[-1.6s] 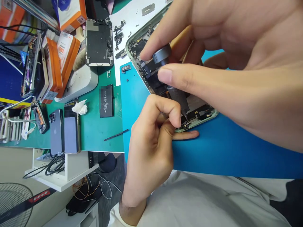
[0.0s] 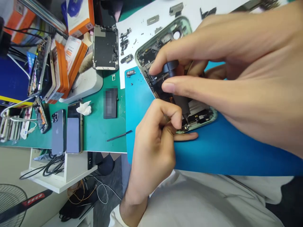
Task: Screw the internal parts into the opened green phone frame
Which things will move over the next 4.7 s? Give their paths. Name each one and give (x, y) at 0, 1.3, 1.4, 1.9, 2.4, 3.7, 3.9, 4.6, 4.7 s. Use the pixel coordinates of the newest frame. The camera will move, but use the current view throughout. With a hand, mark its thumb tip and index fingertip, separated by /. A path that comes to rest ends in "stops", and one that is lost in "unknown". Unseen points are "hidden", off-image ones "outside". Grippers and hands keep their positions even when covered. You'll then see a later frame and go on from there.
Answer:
opened green phone frame: (173, 79) (197, 127) (197, 125) (207, 112) (205, 109) (207, 113) (204, 118) (197, 123) (197, 126)
dark grey precision screwdriver: (179, 95) outside outside outside outside outside outside hidden hidden
left hand: (177, 119)/(180, 125) (191, 173)/(204, 126) (181, 160)/(191, 116) (215, 152)/(194, 133) (198, 168)/(208, 154) (236, 139)/(231, 103) (215, 149)/(225, 112) (182, 140)/(193, 111) (178, 142)/(196, 114)

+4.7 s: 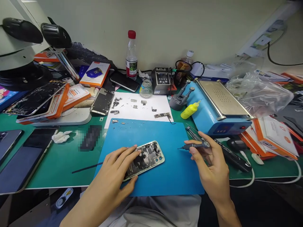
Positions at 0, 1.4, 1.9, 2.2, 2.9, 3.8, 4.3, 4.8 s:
opened green phone frame: (143, 160) (141, 158) (138, 157) (139, 158) (139, 158) (139, 158) (139, 158) (138, 163)
dark grey precision screwdriver: (196, 146) (145, 123) (153, 125) (158, 141) (163, 146) (161, 148) (161, 150) (184, 140)
left hand: (131, 170)/(141, 152) (115, 151)/(119, 154) (116, 155)/(117, 147) (132, 162)/(132, 147) (140, 167)/(144, 156) (143, 168)/(147, 156) (144, 171)/(148, 157) (121, 174)/(126, 147)
right hand: (192, 146)/(198, 131) (139, 124)/(136, 120) (145, 123)/(146, 113) (150, 137)/(155, 119) (158, 143)/(160, 125) (157, 144)/(158, 128) (158, 147)/(158, 129) (176, 142)/(190, 125)

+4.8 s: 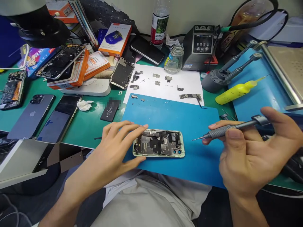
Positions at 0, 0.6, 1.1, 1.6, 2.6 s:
opened green phone frame: (159, 144) (159, 139) (162, 139) (164, 140) (165, 141)
dark grey precision screwdriver: (230, 129) (190, 134) (185, 134) (181, 134) (183, 135)
left hand: (140, 151)/(147, 125) (170, 176)/(166, 102) unknown
right hand: (217, 129)/(267, 107) (179, 135)/(198, 118) (176, 137)/(192, 122) (174, 140)/(185, 126) (179, 134)/(185, 125)

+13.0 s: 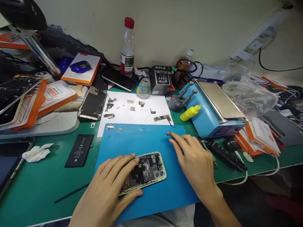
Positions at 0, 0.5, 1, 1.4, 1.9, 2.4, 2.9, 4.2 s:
grey precision screwdriver: (176, 140) (181, 135) stops
silver precision screwdriver: (208, 151) (210, 149) (180, 142) (140, 133) (147, 135) (156, 160) (159, 163) (156, 161)
left hand: (138, 184)/(139, 157) (139, 184)/(139, 158) (144, 193)/(140, 158) (135, 180)/(133, 158) (123, 175)/(127, 168) (141, 176)/(149, 166) (143, 177)/(150, 168) (143, 178)/(150, 167)
right hand: (172, 140)/(171, 133) (209, 146)/(208, 148) unknown

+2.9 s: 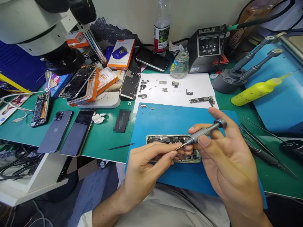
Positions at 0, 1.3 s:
right hand: (201, 132)/(208, 109) (195, 133)/(202, 113)

